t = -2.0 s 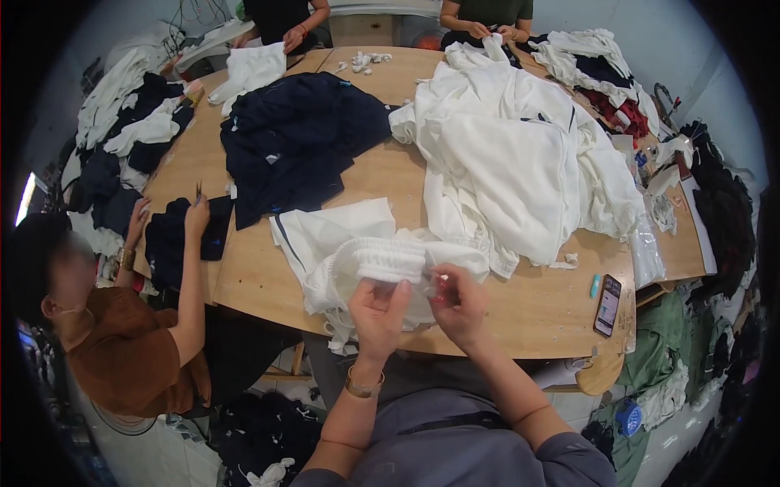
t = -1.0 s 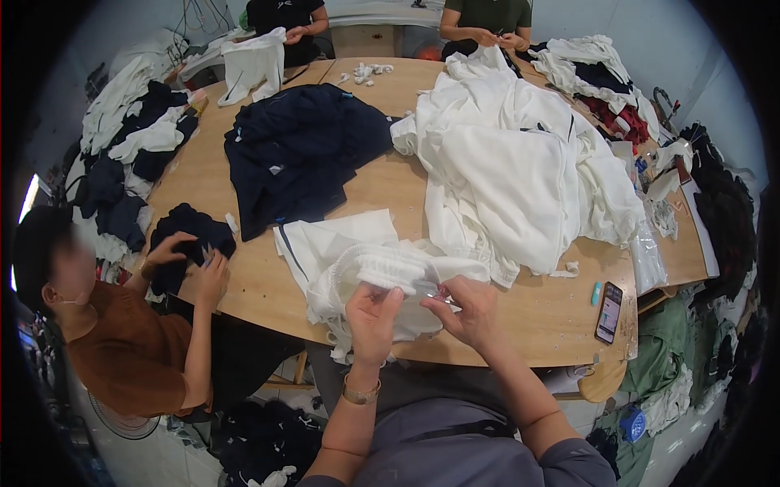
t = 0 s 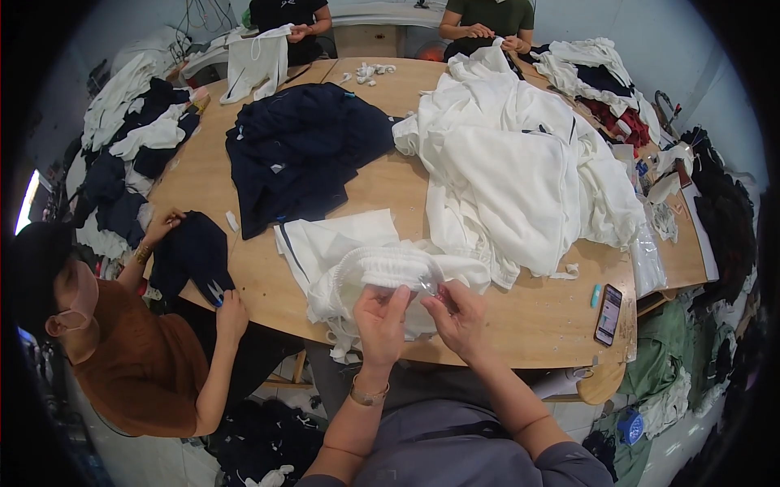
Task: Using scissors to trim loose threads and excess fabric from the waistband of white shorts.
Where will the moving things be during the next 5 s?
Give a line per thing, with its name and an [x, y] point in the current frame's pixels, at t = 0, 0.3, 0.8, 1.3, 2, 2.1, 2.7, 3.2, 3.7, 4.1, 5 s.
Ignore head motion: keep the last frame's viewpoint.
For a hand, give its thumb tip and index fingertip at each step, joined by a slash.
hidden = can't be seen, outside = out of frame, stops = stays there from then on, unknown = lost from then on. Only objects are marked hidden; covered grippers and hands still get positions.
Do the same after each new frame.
red-handled thread snips: [438, 293] [440, 296] [436, 293] [437, 296] [454, 277] [457, 280] [453, 295] [439, 292] [441, 290] [439, 284] [454, 272]
right hand: [421, 301]/[435, 294] [424, 302]/[443, 298] [422, 300]/[442, 294] [423, 302]/[443, 297] [431, 293]/[445, 287] [431, 290]/[439, 279] [433, 295]/[436, 280] [423, 302]/[444, 295] [423, 299]/[445, 292] [421, 296]/[442, 288] [432, 281]/[445, 278]

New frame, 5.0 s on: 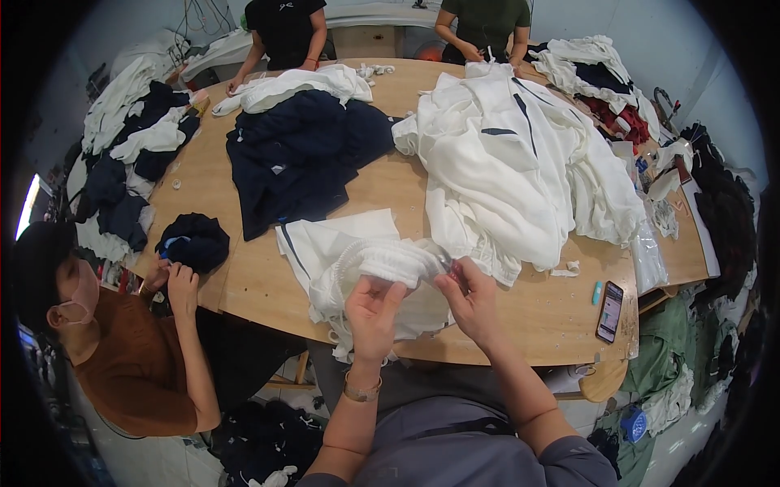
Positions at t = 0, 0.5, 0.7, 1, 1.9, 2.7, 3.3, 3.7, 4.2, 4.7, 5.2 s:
white shorts with navy stripe: [373, 269] [373, 268] [371, 268] [372, 269] [371, 270] [373, 272] [375, 268] [368, 271] [368, 279] [371, 285] [369, 288]
red-handled thread snips: [455, 270] [454, 256] [452, 261] [446, 264] [416, 296] [458, 291] [462, 274] [445, 283] [455, 256] [456, 265] [436, 274]
left hand: [402, 286]/[399, 267] [399, 286]/[399, 266] [398, 285]/[396, 261] [402, 288]/[402, 264] [338, 286]/[392, 267] [398, 279]/[386, 253] [390, 280]/[399, 259] [390, 285]/[416, 274] [424, 290]/[418, 279] [412, 283]/[401, 271] [411, 292]/[397, 269]
right hand: [433, 280]/[445, 276] [428, 261]/[435, 255] [431, 261]/[436, 250] [429, 261]/[427, 257] [416, 295]/[414, 271] [439, 286]/[441, 288] [450, 261]/[452, 258] [427, 277]/[432, 261] [434, 264]/[429, 276] [443, 263]/[448, 272] [431, 288]/[454, 279]

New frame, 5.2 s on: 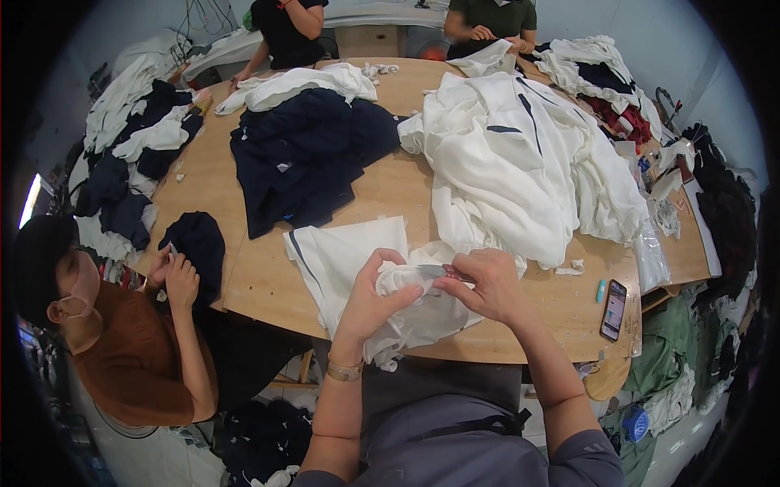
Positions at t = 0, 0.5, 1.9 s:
red-handled thread snips: [445, 272] [438, 260] [450, 253]
left hand: [420, 289]/[405, 266] [423, 288]/[413, 258] [422, 288]/[421, 266]
right hand: [440, 285]/[462, 276] [421, 275]/[418, 259] [440, 271]/[452, 267]

